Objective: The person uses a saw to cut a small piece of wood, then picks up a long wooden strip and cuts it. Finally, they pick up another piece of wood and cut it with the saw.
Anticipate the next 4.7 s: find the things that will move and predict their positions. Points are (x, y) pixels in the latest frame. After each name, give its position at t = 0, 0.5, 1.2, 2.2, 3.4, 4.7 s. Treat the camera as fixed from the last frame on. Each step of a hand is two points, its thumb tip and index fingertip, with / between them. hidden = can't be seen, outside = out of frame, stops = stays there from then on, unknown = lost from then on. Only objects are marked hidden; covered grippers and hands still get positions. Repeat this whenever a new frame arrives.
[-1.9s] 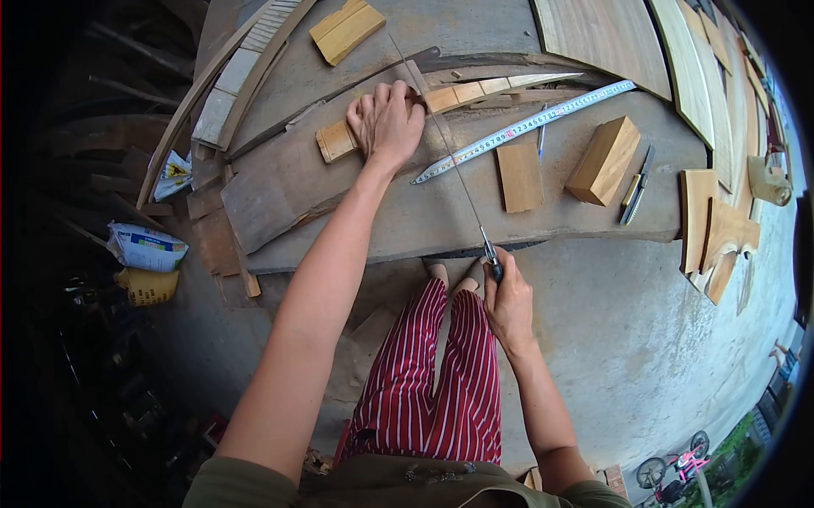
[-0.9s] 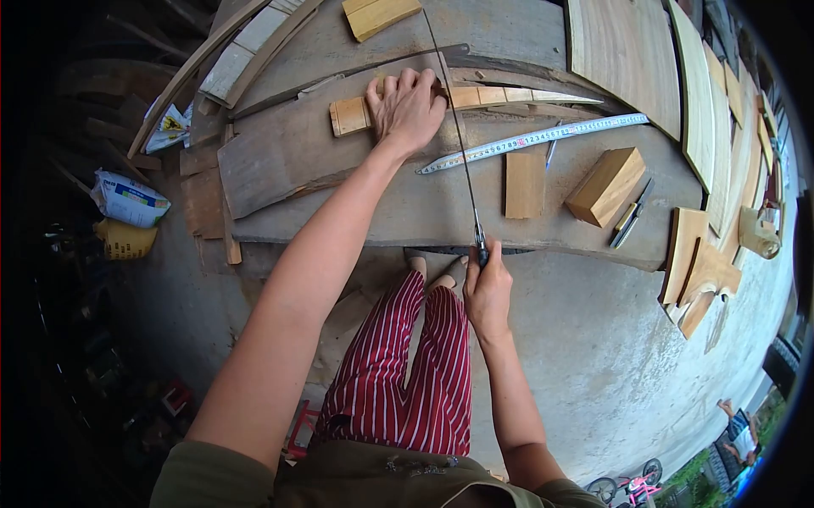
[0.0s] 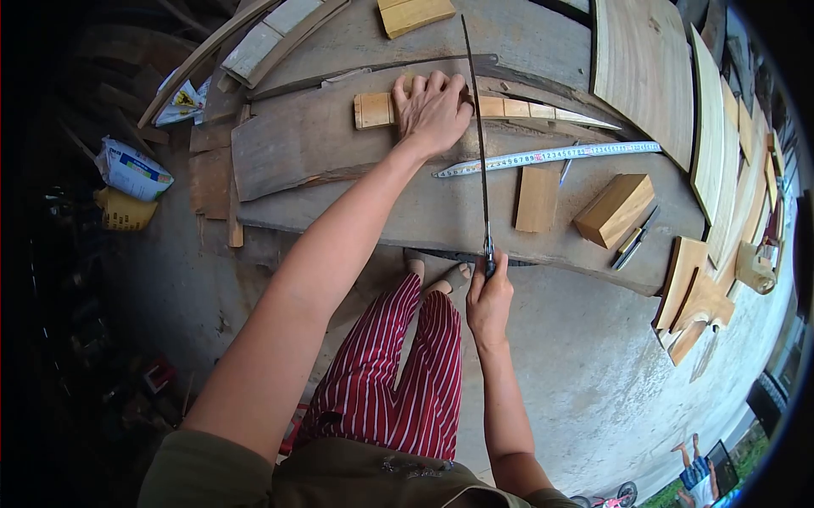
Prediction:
hand saw with black handle: (483, 165) (482, 158) (483, 183) (483, 189) (486, 136) (482, 186)
left hand: (461, 103)/(455, 88) (462, 103)/(455, 88) (452, 81)/(452, 83) (459, 75)/(451, 83) stops
right hand: (481, 267)/(489, 257) (480, 261)/(489, 248) (481, 278)/(491, 257) (474, 289)/(485, 273) (481, 238)/(489, 229) (477, 287)/(485, 270)

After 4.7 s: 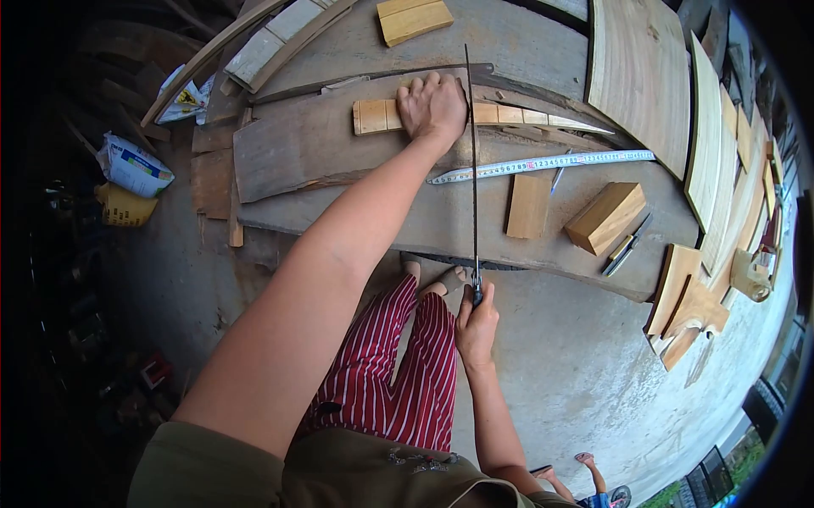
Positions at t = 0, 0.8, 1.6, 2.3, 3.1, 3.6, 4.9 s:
hand saw with black handle: (474, 193) (474, 168) (474, 160) (474, 190) (476, 155) (475, 159) (477, 212)
right hand: (468, 290)/(476, 274) (467, 263)/(476, 248) (468, 261)/(476, 245) (466, 285)/(475, 268) (467, 257)/(477, 242) (470, 261)/(480, 247) (468, 302)/(476, 290)

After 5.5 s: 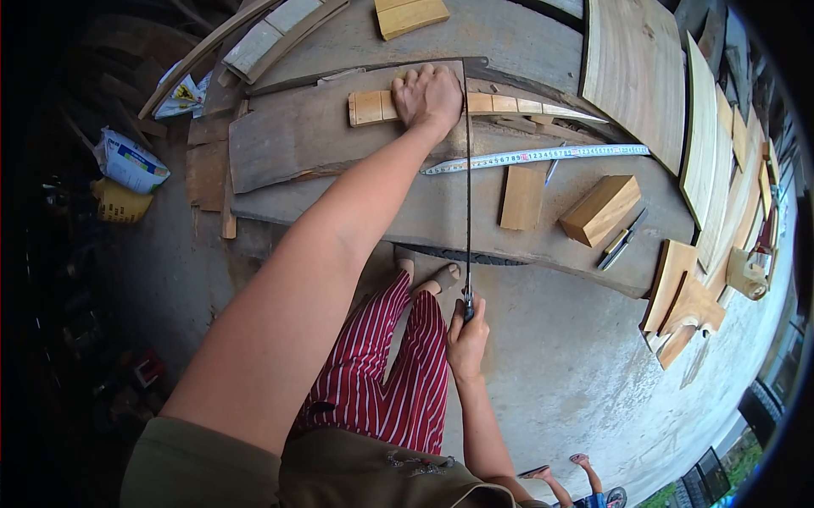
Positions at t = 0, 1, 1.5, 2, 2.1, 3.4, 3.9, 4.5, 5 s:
hand saw with black handle: (468, 206) (468, 192) (465, 200) (467, 199) (469, 170) (444, 193) (447, 196) stops
left hand: (449, 74)/(442, 83) (449, 74)/(443, 84) (448, 75)/(443, 83) (448, 74)/(442, 83) (449, 75)/(443, 83) (417, 79)/(412, 78) stops
right hand: (459, 299)/(467, 289) (455, 284)/(462, 274) (454, 291)/(461, 284) (455, 293)/(462, 284) (458, 267)/(467, 254) (447, 290)/(459, 271) (445, 292)/(461, 268) (451, 289)/(463, 264) (449, 294)/(461, 271)

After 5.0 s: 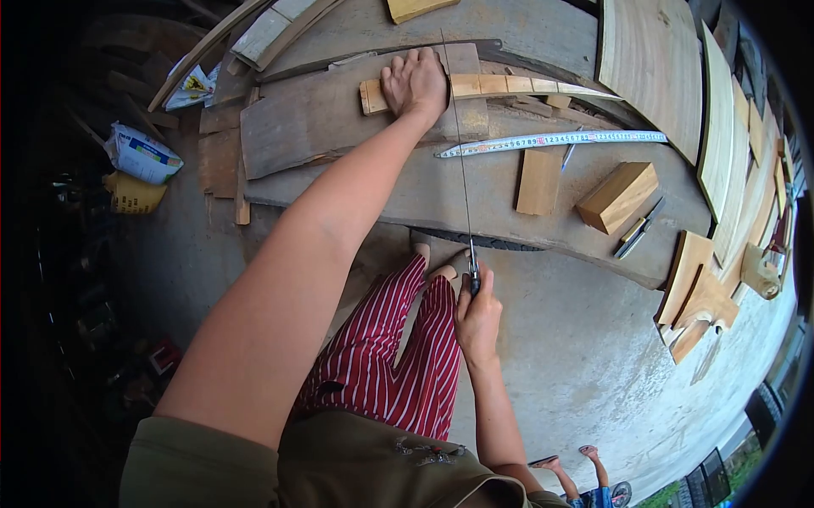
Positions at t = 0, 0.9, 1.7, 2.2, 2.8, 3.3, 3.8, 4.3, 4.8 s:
hand saw with black handle: (464, 180) (469, 194) (458, 122) (457, 119) (458, 124) (458, 120) (456, 109) stops
right hand: (463, 279)/(476, 255) (466, 284)/(476, 264) (462, 227)/(471, 207) (463, 218)/(471, 203) (464, 224)/(472, 208) (465, 219)/(474, 203) (463, 212)/(472, 191) (464, 204)/(472, 191) (459, 211)/(469, 192)

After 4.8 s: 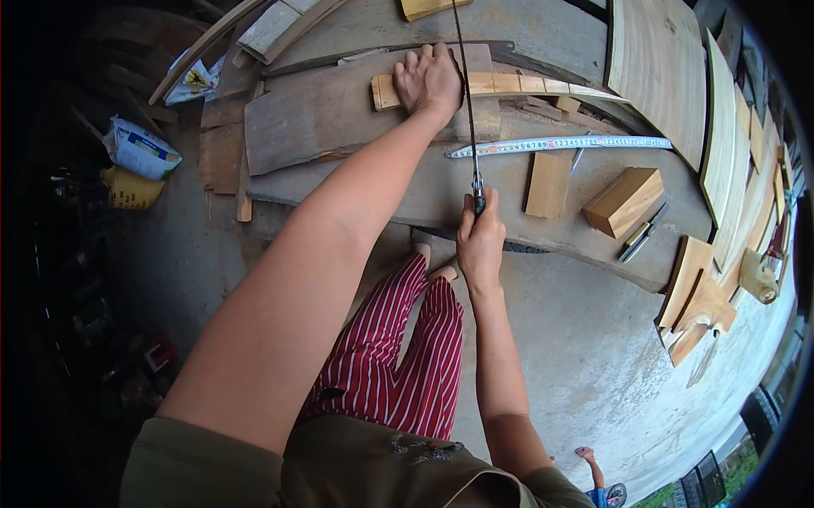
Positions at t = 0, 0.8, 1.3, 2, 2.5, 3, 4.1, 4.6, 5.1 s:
hand saw with black handle: (469, 109) (481, 196) (480, 189) (477, 139) (478, 189) (472, 133) (472, 127) (473, 140) (475, 161)
right hand: (470, 212)/(480, 193) (476, 298)/(487, 276) (474, 288)/(485, 265) (479, 240)/(489, 229) (482, 292)/(491, 273) (474, 236)/(482, 223) (471, 232)/(481, 212) (475, 241)/(484, 228) (475, 261)/(483, 251)

